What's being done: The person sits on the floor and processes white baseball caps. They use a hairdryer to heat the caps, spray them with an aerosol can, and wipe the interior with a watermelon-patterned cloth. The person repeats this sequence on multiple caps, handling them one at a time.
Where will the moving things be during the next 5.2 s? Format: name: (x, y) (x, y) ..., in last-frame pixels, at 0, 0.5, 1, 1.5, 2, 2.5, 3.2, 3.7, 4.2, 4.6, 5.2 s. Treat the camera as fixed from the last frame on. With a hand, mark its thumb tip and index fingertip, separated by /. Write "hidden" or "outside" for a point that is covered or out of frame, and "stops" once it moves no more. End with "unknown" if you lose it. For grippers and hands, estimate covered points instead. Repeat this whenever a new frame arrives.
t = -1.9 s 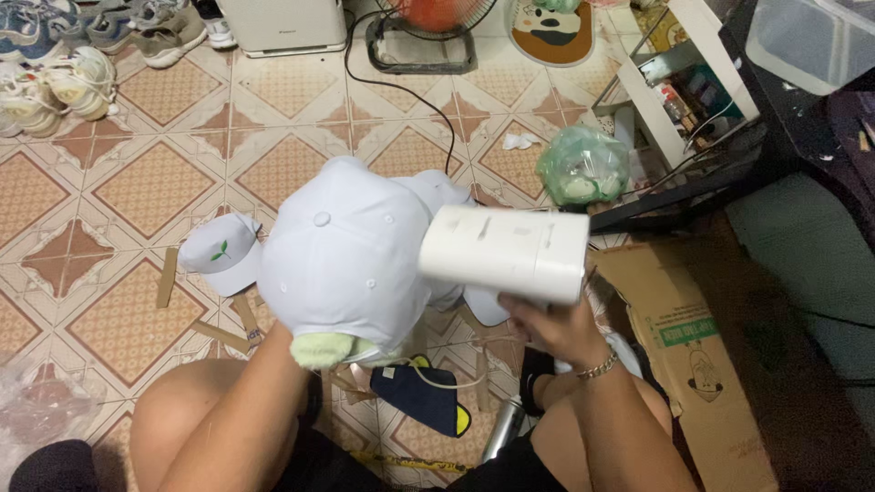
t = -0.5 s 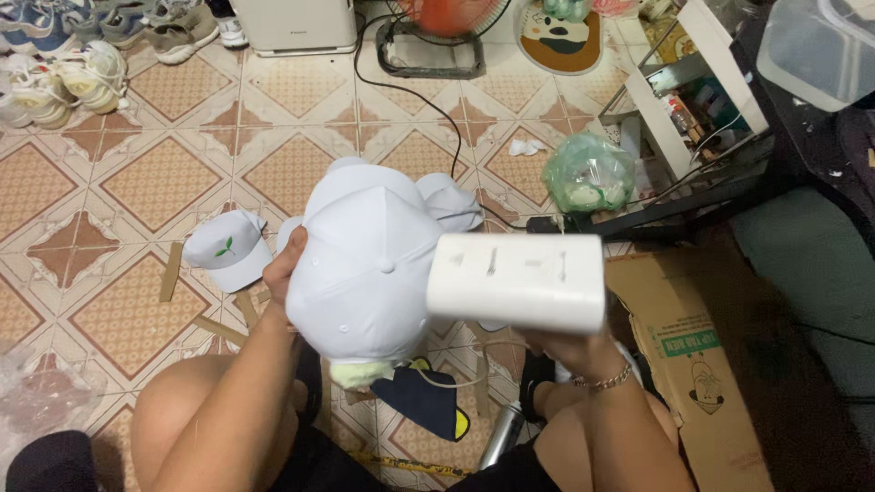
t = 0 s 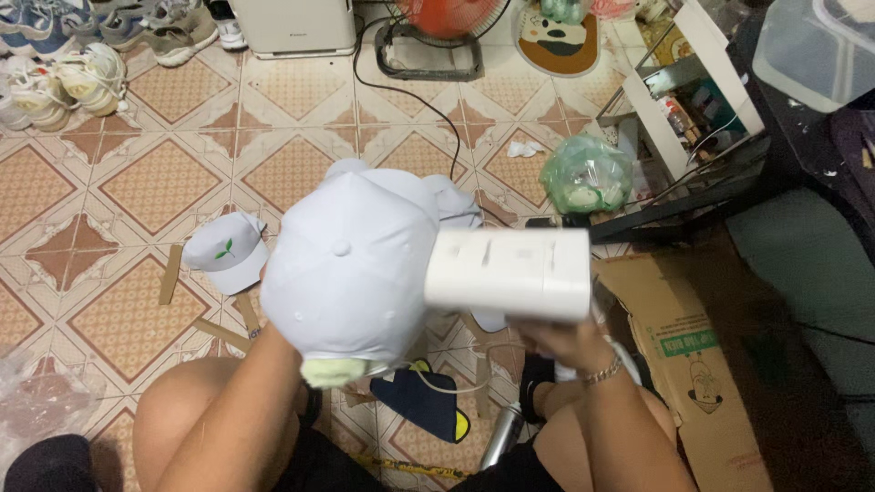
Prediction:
white baseball cap with green sprout logo: (349, 267) (345, 269) (357, 229) (356, 230) (351, 211) (449, 258) (382, 219) (383, 221) (380, 211) (375, 210) (368, 212)
white handheld hairdryer: (509, 273) (515, 260) (497, 273) (503, 249) (563, 214) (595, 187) (474, 248) (501, 224) (491, 232) (472, 244) (493, 217)
watermelon-patterned plush cloth: (334, 370) (321, 372) (386, 305) (418, 290) hidden hidden hidden hidden hidden hidden hidden
left hand: (384, 242)/(373, 240) (400, 248)/(385, 229) (286, 211)/(323, 201) (300, 222)/(323, 204) (373, 257)/(337, 223) (358, 270)/(396, 250) (390, 267)/(389, 242) (392, 271)/(393, 248) (387, 270)/(387, 243) (386, 270)/(386, 248) (373, 264)/(369, 236)
right hand: (506, 319)/(503, 296) (518, 312)/(519, 285) (504, 313)/(509, 285) (497, 305)/(499, 282) (535, 250)/(516, 257) (559, 220)/(531, 216) (469, 285)/(478, 270) (486, 266)/(496, 262) (478, 270)/(487, 260) (464, 278)/(472, 266) (479, 251)/(483, 250)

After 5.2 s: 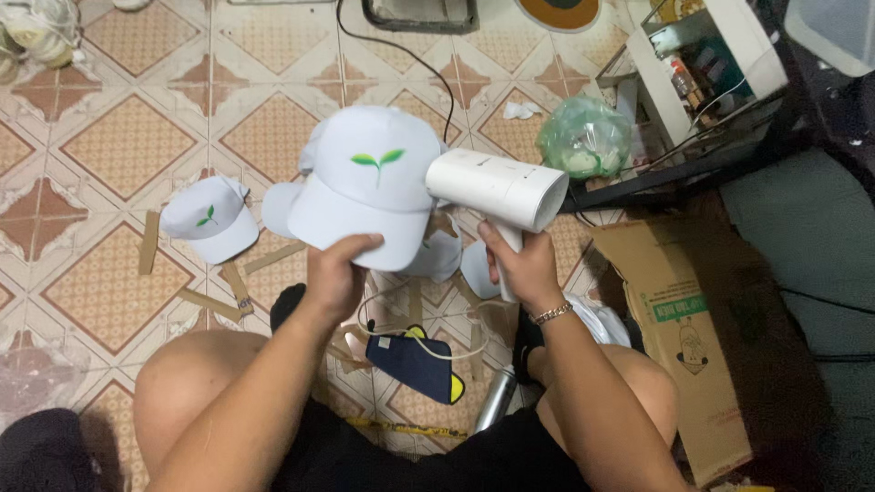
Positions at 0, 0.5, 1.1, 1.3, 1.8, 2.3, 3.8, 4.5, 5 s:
white baseball cap with green sprout logo: (365, 184) (330, 201) (347, 193) (357, 197) (369, 204) (426, 208) (449, 193) (467, 210) (477, 212)
white handheld hairdryer: (498, 190) (437, 272) (429, 299) stops
silver aerosol can: (495, 402) (495, 402) (495, 402) (495, 402) (518, 299) (525, 418) (562, 384) (593, 319) (572, 327)
brown and beige patterned cloth: hidden (403, 200) (401, 211) (408, 212) (422, 226) hidden hidden hidden hidden
left hand: (371, 240)/(366, 210) (316, 212)/(325, 188) (331, 212)/(339, 197) (336, 215)/(348, 204) (361, 227)/(365, 212) (427, 240)/(428, 221) (438, 248)/(444, 219) (454, 273)/(460, 237) (448, 274)/(461, 227)
right hand: (483, 225)/(486, 225) (455, 299)/(460, 287) (475, 299)/(476, 291) (516, 344)/(531, 339) (521, 271)/(554, 268) (611, 326)/(579, 248) (574, 328)/(669, 303) (551, 285)/(597, 254) (541, 302)/(580, 268)

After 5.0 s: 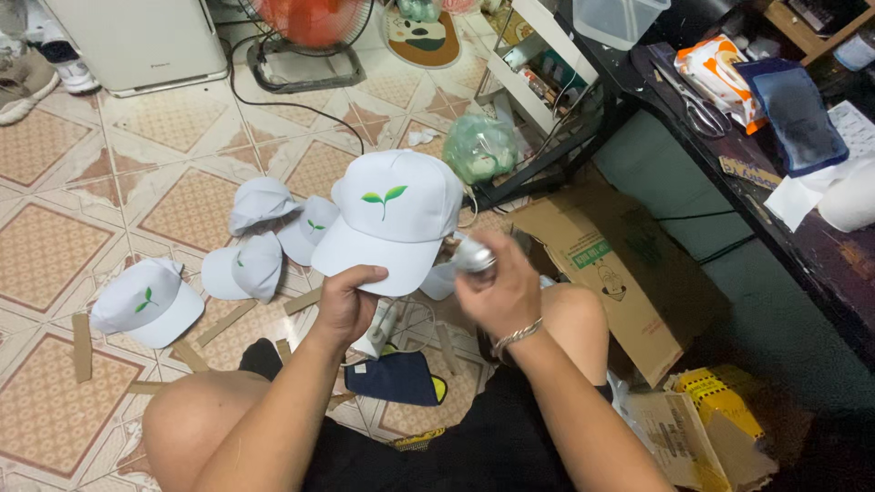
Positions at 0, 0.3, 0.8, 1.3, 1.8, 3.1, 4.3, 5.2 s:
white baseball cap with green sprout logo: (390, 219) (394, 223) (394, 222) (396, 215) (390, 208) (386, 201) (318, 209) (289, 219)
silver aerosol can: (479, 277) (489, 271) (470, 277) (511, 251) (449, 261) (486, 226) (427, 246) (443, 364)
watermelon-patterned plush cloth: hidden hidden hidden (338, 187) (326, 182) (317, 178) (244, 197) hidden
left hand: (379, 272)/(380, 234) (387, 280)/(389, 242) (394, 285)/(395, 254) (398, 287)/(398, 263) (398, 284)/(398, 271) (394, 283)/(394, 269) (341, 275)/(344, 267) (317, 265)/(314, 255)
right hand: (457, 273)/(475, 237) (465, 263)/(489, 229) (461, 266)/(480, 230) (473, 246)/(498, 203) (438, 253)/(447, 209) (458, 213)/(479, 160) (397, 237)/(424, 193) (412, 327)/(431, 286)

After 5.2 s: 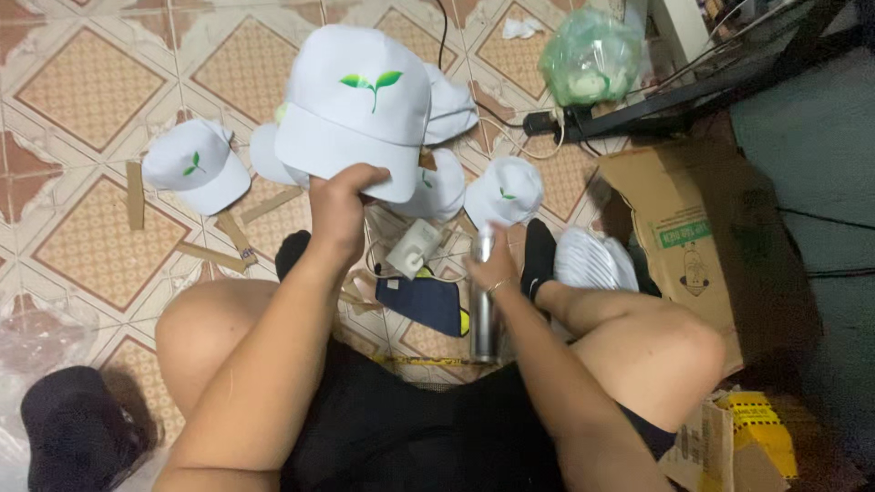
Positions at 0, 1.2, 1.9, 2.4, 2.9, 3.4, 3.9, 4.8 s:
white baseball cap with green sprout logo: (355, 109) (518, 348) (515, 379) (497, 209) (227, 262) (281, 271) (282, 281) (225, 291)
silver aerosol can: (484, 298) hidden hidden (444, 286) stops
watermelon-patterned plush cloth: hidden (395, 433) outside outside (393, 482) stops
bright green patterned cloth: hidden (438, 284) (415, 366) (408, 366) (367, 374) stops
brown and beige patterned cloth: hidden (501, 346) (415, 468) (429, 464) (398, 281) stops
long cardboard strip: (356, 195) (356, 195) (356, 195) (356, 195) (356, 195) (352, 198) (383, 116) (456, 148)
left hand: (378, 173)/(377, 159) (564, 437)/(540, 369) outside (439, 491)/(409, 440) (297, 315)/(311, 293) (269, 310)/(257, 298) (250, 334)/(255, 316) (321, 323)/(324, 324)
right hand: (460, 253)/(491, 214) (602, 349)/(593, 327) (574, 363)/(573, 347) (596, 213)/(587, 207) (326, 336)/(314, 300) (364, 202)/(360, 193) (384, 127)/(381, 119) (485, 269)/(497, 268)

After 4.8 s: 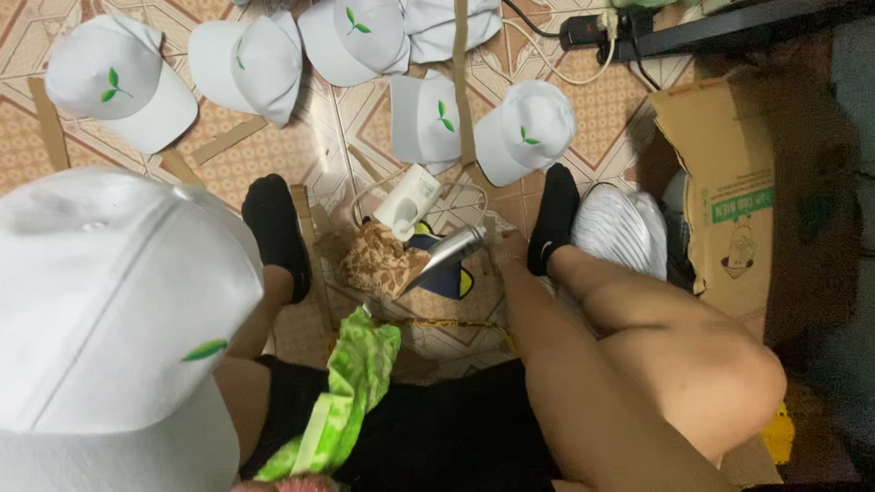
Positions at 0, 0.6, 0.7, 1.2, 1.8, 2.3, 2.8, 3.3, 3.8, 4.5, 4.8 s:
white baseball cap with green sprout logo: (123, 328) (148, 297) (138, 296) (144, 287) outside (502, 455) (515, 459) (521, 405) (576, 450) (559, 433) (541, 417)
short cardboard strip: hidden (470, 184) (469, 185) (492, 185) outside outside (493, 403) (496, 420) (555, 459) (511, 443) (496, 426)
left hand: (265, 374)/(279, 341) (296, 348)/(298, 331) (298, 349)/(300, 333) (319, 364)/(307, 338) outside outside outside (444, 491)/(423, 404) (474, 484)/(441, 401) (496, 455)/(458, 346) (490, 446)/(458, 352)
right hand: (484, 234)/(499, 232) (480, 188)/(487, 184) (467, 192)/(485, 188) (480, 194)/(487, 177) outside (547, 423)/(532, 402) (514, 388)/(513, 362) (479, 390)/(483, 361) (532, 444)/(538, 409) (522, 490)/(530, 446) (514, 451)/(514, 438)

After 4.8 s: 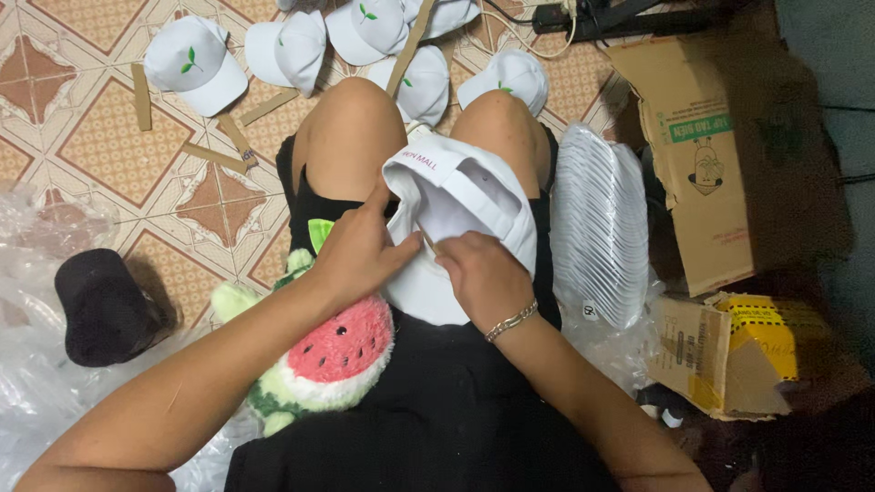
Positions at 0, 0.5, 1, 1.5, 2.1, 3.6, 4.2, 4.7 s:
white baseball cap with green sprout logo: (458, 225) (449, 180) (439, 207) (432, 235) (429, 238) (422, 240) (425, 234) (391, 205)
short cardboard strip: (431, 247) (440, 212) (434, 234) (438, 243) hidden (425, 251) (430, 243) hidden
left hand: (416, 240)/(392, 170) (394, 214)/(352, 145) (399, 214)/(359, 166) (379, 247)/(410, 222) (394, 263)/(421, 219) (395, 212)/(386, 197) (416, 227)/(413, 217) (448, 287)/(418, 174)
right hand: (441, 258)/(440, 246) (516, 237)/(589, 217) (477, 212)/(518, 181) (509, 234)/(468, 221) (477, 265)/(434, 233) (430, 225)/(435, 203) (464, 221)/(502, 169) (460, 229)/(480, 165)

